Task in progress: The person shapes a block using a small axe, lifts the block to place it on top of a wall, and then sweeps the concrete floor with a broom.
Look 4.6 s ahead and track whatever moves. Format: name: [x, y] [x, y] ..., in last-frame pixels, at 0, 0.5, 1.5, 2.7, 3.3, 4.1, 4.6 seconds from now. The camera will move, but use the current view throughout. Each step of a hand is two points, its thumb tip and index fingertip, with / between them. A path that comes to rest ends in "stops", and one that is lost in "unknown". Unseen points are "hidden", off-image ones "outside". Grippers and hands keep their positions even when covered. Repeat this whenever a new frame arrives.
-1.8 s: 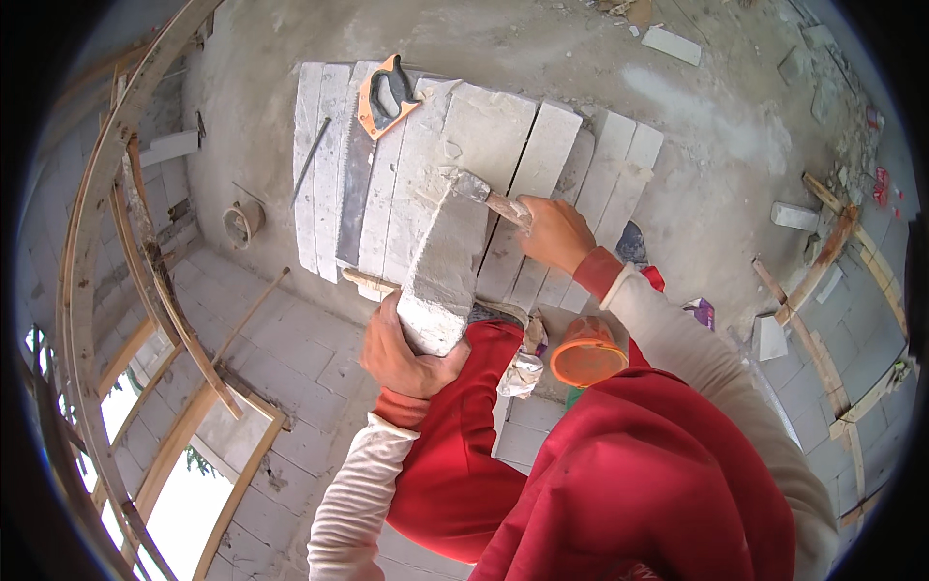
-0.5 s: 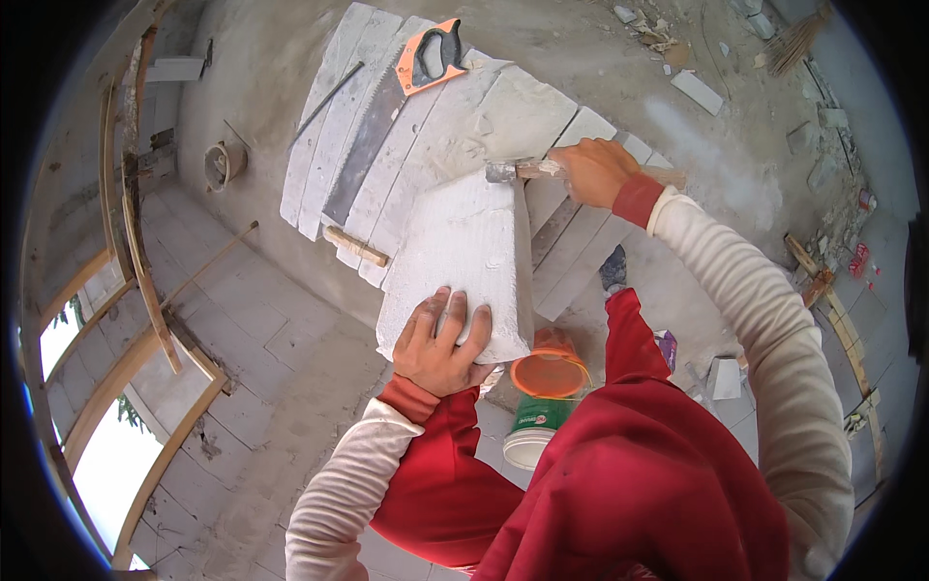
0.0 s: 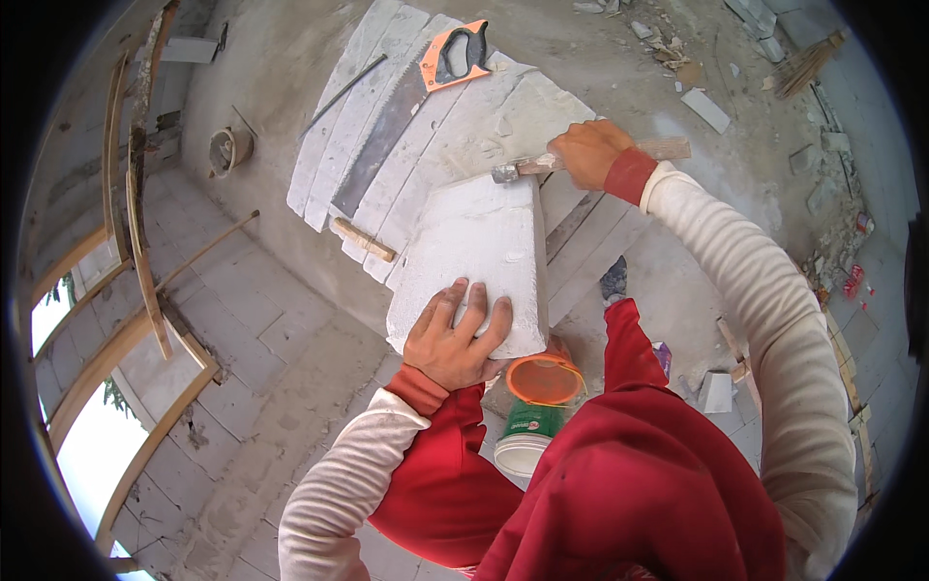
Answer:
large white concrete block: [472, 264] [468, 264] [498, 259] [412, 213] [458, 249] [491, 243] [487, 250]
small axe with wooden handle: [546, 163] [546, 190] [556, 218] [617, 253] [579, 293] [598, 304] [593, 286]
left hand: [520, 346]/[499, 299] [516, 353]/[497, 308] [502, 341]/[481, 296] [336, 226]/[331, 220] [389, 268]/[407, 262] [465, 295]/[438, 254] [472, 293]/[439, 249]
right hand: [581, 167]/[569, 162] [590, 190]/[575, 180] [555, 249]/[561, 236] [605, 274]/[608, 267] [570, 312]/[585, 288] [586, 321]/[597, 301] [576, 309]/[593, 287]

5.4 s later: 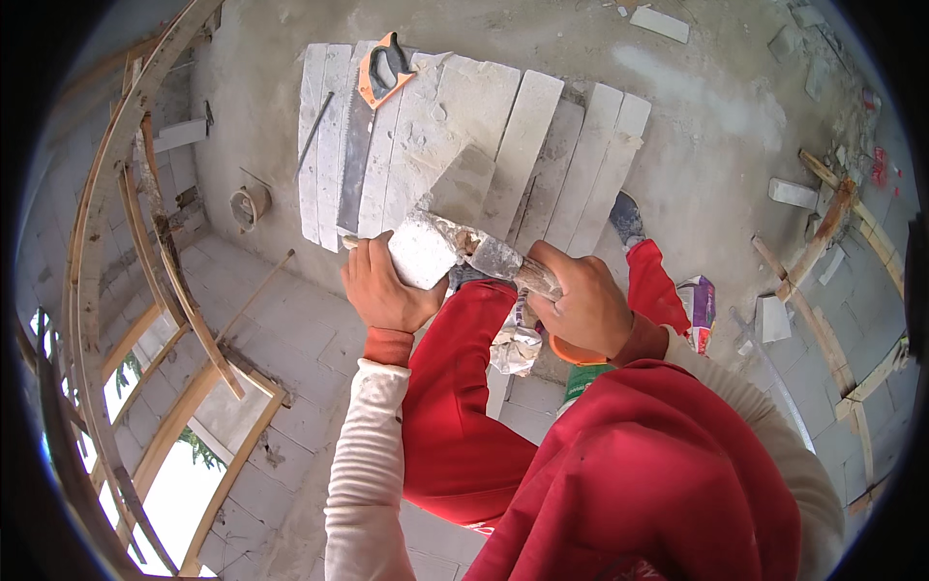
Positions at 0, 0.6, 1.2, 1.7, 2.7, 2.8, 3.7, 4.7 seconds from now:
small axe with wooden handle: [525, 272] [508, 227] [510, 206] [508, 208] [514, 180] [520, 209] [503, 150] [524, 178]
left hand: [440, 273]/[397, 240] [435, 266]/[391, 231] [426, 258]/[384, 228] [426, 265]/[377, 232] [450, 271]/[405, 243] [452, 275]/[405, 249] [467, 271]/[412, 244] [433, 265]/[386, 235]
right hand: [533, 292]/[530, 260] [523, 252]/[518, 223] [526, 235]/[517, 207] [521, 234]/[517, 209] [531, 209]/[527, 189] [534, 226]/[529, 204] [520, 179]/[521, 165] [531, 205]/[527, 188]

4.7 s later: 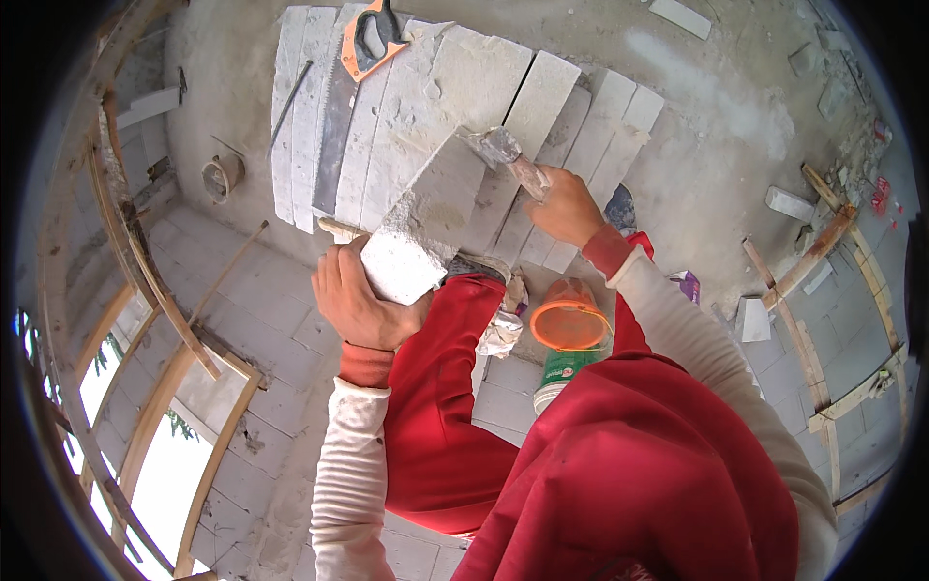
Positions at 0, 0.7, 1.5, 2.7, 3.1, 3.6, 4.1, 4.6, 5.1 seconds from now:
large white concrete block: [424, 221] [420, 226] [424, 220] [409, 231] [350, 226] [348, 228] stops
small axe with wooden handle: [524, 171] [505, 170] [517, 244] [511, 146] [499, 165] [549, 69] [536, 18] [455, 98] [532, 87]
left hand: [422, 274]/[370, 243] [417, 278]/[368, 245] [422, 268]/[373, 238] [397, 301]/[352, 270] [352, 286]/[305, 266] [353, 275]/[304, 260] stops
right hand: [530, 203]/[527, 182] [525, 192]/[519, 174] [527, 274]/[522, 239] [524, 175]/[524, 161] [517, 183]/[515, 161] [553, 96]/[554, 76] [543, 42]/[547, 25] [470, 115]/[466, 93] [538, 117]/[541, 96]

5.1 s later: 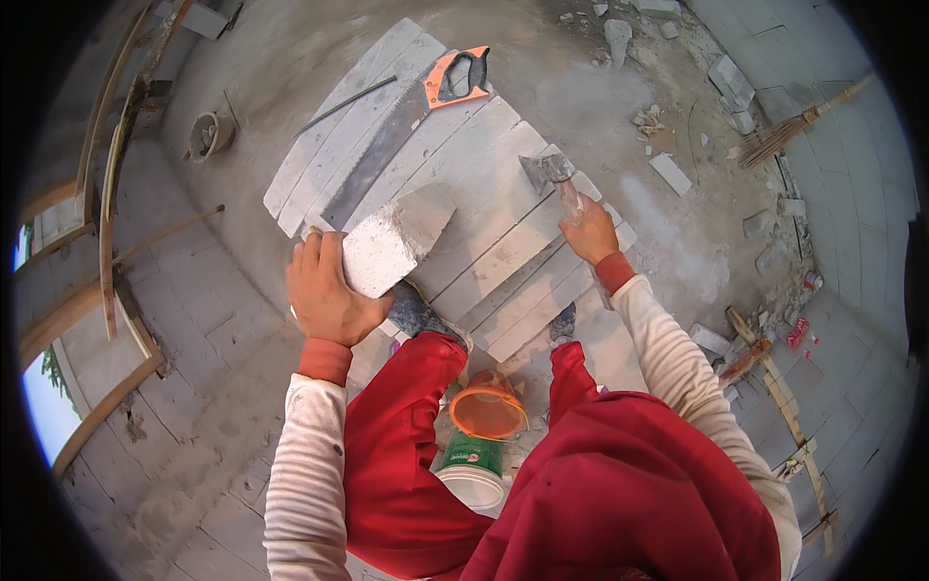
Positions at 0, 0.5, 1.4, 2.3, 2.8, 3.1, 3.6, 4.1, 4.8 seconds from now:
small axe with wooden handle: [568, 195] [630, 198] [648, 210] [545, 180] [601, 112] [470, 173] [581, 126] [619, 185] [524, 230]
right hand: [563, 219]/[569, 205] [625, 215]/[632, 196] [635, 227]/[645, 211] [549, 203]/[554, 183] [598, 134]/[610, 124] [491, 193]/[493, 172] [582, 150]/[588, 137] [614, 200]/[626, 184] [526, 236]/[531, 215]

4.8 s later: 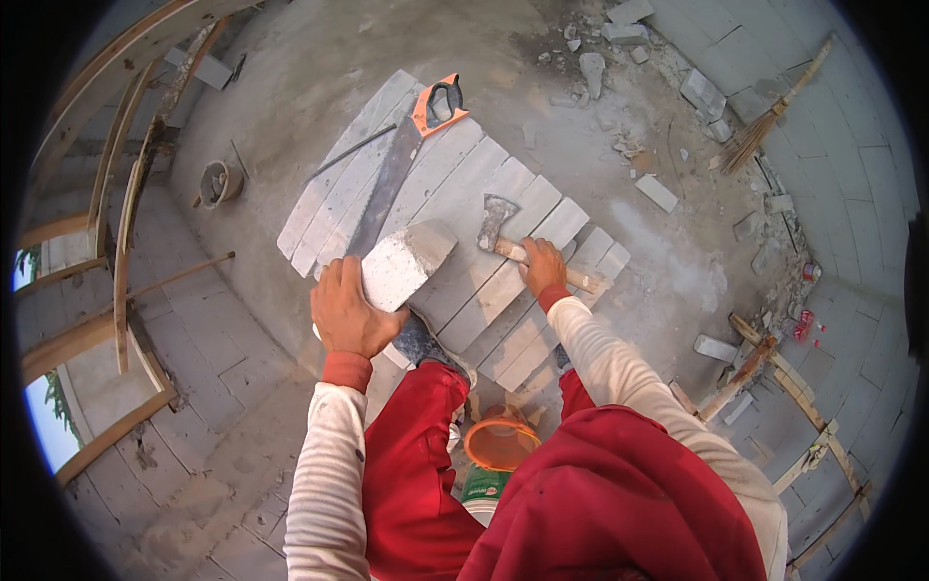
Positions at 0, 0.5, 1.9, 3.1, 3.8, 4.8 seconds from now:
large white concrete block: [402, 264] [401, 267] [834, 266] hidden hidden hidden
left hand: [396, 304]/[363, 271] [403, 303]/[362, 275] [696, 509]/[714, 343] unknown
right hand: [520, 265]/[523, 244] [565, 330]/[567, 313] [798, 478]/[854, 330] unknown

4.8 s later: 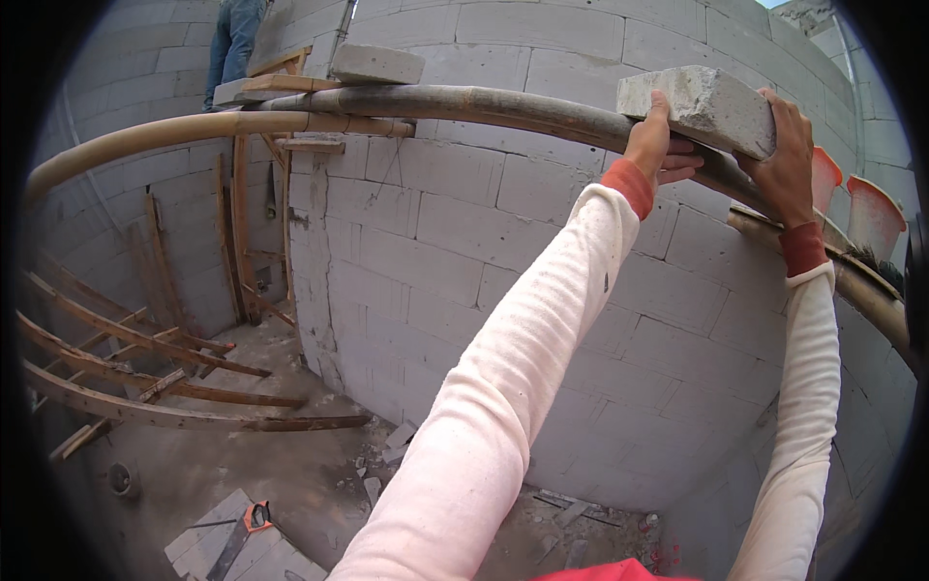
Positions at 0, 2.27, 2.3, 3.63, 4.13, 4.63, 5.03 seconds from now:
left hand: [654, 89]/[670, 121] outside outside outside outside outside outside
right hand: [748, 142]/[761, 88] [686, 138]/[708, 105] [689, 128]/[711, 95] [675, 105]/[683, 82] unknown

